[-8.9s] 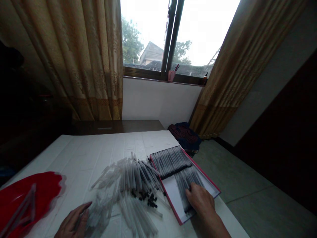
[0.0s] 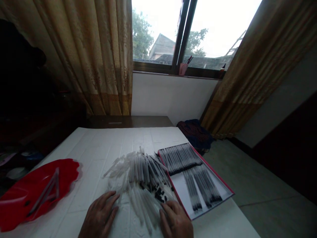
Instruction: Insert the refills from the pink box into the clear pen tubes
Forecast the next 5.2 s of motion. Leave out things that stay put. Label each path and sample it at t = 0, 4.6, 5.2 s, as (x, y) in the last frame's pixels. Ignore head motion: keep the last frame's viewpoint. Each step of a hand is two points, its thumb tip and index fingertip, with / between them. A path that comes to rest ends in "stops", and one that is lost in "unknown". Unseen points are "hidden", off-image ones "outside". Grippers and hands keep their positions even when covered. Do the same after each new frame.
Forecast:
clear pen tube with black tip: (157, 201) (190, 192) (190, 192)
left hand: (115, 211)/(118, 197) (126, 223)/(126, 218) (127, 226)/(128, 215)

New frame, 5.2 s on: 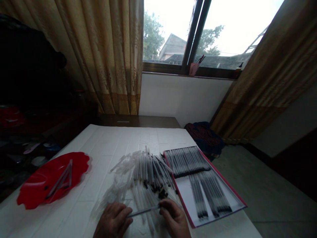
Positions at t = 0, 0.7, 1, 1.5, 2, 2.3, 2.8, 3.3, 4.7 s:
clear pen tube with refill: (144, 211) (145, 209) (144, 210) (145, 209) (145, 209) (141, 205) (141, 205) (141, 204) (139, 216)
left hand: (130, 220)/(131, 211) (128, 218)/(130, 210) (129, 219)/(130, 208) (128, 219)/(130, 210) (128, 219)/(130, 211) (124, 217)/(127, 209) (124, 218)/(127, 209) (123, 216)/(126, 207) (124, 220)/(131, 211)
right hand: (161, 208)/(159, 204) (163, 205)/(161, 202) (163, 205)/(161, 202) (163, 204)/(161, 201) (163, 204)/(161, 201) (168, 199)/(167, 196) (167, 200)/(165, 195) (172, 193)/(170, 194) (151, 218)/(146, 217)

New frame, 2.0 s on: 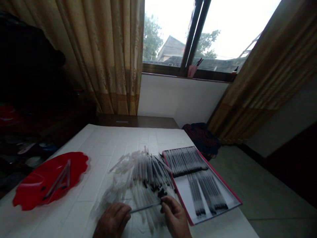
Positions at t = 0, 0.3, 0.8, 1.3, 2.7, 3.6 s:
clear pen tube with refill: (145, 208) (141, 203) (141, 204) (141, 202) (139, 215) (160, 194)
left hand: (129, 217)/(131, 210) (125, 216)/(127, 208) (125, 216)/(127, 208) (124, 215)/(126, 206) (125, 219)/(131, 210) (117, 201)/(121, 192)
right hand: (162, 202)/(161, 200) (168, 197)/(167, 195) (166, 198)/(164, 194) (171, 191)/(169, 193) (151, 216)/(146, 215) (168, 202)/(164, 205)

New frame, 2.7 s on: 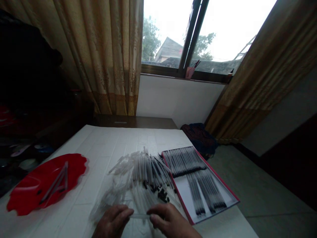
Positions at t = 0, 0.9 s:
clear pen tube with refill: (140, 216) (160, 195)
left hand: (126, 221)/(132, 211) (117, 203)/(122, 194)
right hand: (152, 217)/(147, 217) (169, 203)/(165, 205)

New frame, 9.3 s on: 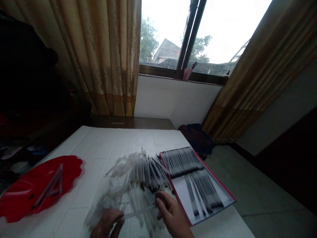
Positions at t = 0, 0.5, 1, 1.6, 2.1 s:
clear pen tube with black tip: (139, 212) (138, 227) (159, 204) (155, 202) (191, 191)
right hand: (155, 197)/(152, 197) (154, 225)/(153, 223) (170, 214)/(164, 208) (159, 213)/(157, 209) (196, 203)/(193, 200)

